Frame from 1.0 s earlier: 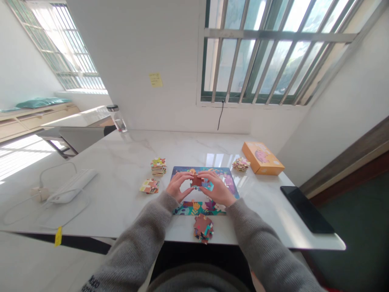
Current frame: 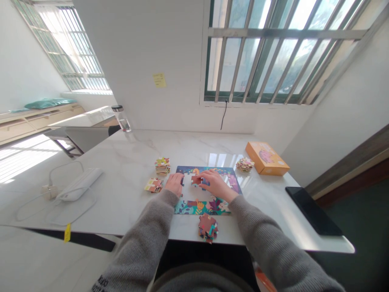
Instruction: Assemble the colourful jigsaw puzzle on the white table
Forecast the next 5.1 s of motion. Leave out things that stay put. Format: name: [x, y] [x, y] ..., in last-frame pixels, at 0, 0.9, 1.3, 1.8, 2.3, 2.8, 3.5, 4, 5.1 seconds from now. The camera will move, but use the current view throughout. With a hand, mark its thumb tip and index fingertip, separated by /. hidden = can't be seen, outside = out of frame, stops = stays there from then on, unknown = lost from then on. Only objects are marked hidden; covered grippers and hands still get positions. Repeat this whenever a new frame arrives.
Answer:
reddish-brown jigsaw piece: [197, 180] [188, 183] [187, 185] [188, 184] [189, 184] [189, 183] [188, 186] [184, 192] [187, 194]
left hand: [177, 185]/[185, 177] [177, 193]/[183, 187] [178, 194]/[185, 187] [175, 194]/[181, 188] [174, 193]/[181, 189] [174, 194]/[181, 189] [174, 194]/[180, 189] [174, 197]/[181, 196] [178, 200]/[183, 198]
right hand: [200, 185]/[197, 180] [190, 189]/[185, 186] [192, 191]/[184, 187] [193, 189]/[190, 186] [191, 188]/[188, 186] [191, 188]/[185, 182] [192, 191]/[185, 189] [190, 199]/[184, 198] [207, 233]/[205, 222]

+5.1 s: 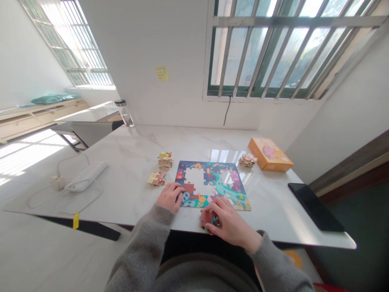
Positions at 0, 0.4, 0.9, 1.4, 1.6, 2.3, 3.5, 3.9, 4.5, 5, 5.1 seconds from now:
reddish-brown jigsaw piece: [208, 217] [209, 217] [209, 209] [201, 181] [200, 176] [200, 180] [202, 179] [200, 181] [191, 179] stops
left hand: [181, 193]/[185, 191] [181, 193]/[185, 191] [180, 193]/[184, 188] [202, 179]/[197, 179] [200, 176]/[194, 176] [200, 177]/[196, 177] [176, 177]/[180, 175] [181, 185]/[183, 185] [178, 184]/[182, 186] [179, 185]/[185, 181] [180, 185]/[185, 181]
right hand: [208, 225]/[206, 215] [210, 227]/[207, 214] [212, 217]/[208, 198] [202, 186]/[203, 164] [200, 182]/[198, 165] [203, 183]/[200, 175] [202, 186]/[199, 177] [201, 188]/[197, 182] [191, 182]/[188, 179] stops

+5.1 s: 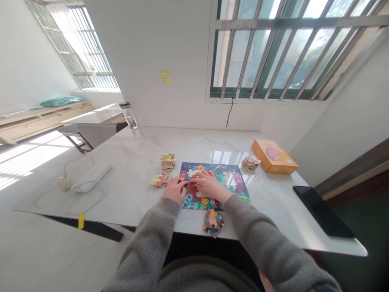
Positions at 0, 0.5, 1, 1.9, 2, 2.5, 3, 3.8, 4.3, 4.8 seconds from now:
orange and teal jigsaw piece: [213, 218] [213, 218] [213, 219] [212, 186] [212, 183] [210, 181] [212, 180] [211, 181] [210, 180] [214, 184]
left hand: [182, 187]/[188, 183] [186, 189]/[190, 185] [186, 188]/[190, 185] [207, 198]/[207, 178] [208, 193]/[207, 176] [207, 188]/[206, 177] [206, 189]/[209, 176] [206, 186]/[208, 176] [206, 186]/[205, 176] [208, 192]/[214, 184]
right hand: [195, 185]/[190, 183] [207, 184]/[203, 184] [217, 231]/[218, 222] [214, 193]/[215, 183] [214, 189]/[214, 180] [213, 187]/[211, 177] [215, 183]/[212, 171] [216, 180]/[213, 177] [215, 182]/[212, 173] [215, 181]/[212, 169]

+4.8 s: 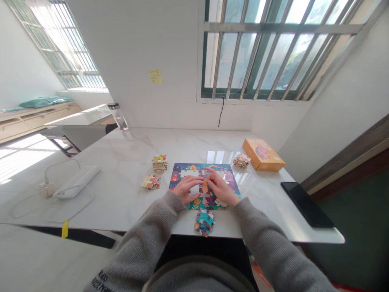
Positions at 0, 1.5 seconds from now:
orange and teal jigsaw piece: [205, 183] [194, 180]
left hand: [200, 192]/[205, 183] [181, 183]/[187, 183]
right hand: [206, 180]/[203, 169] [196, 185]/[193, 183]

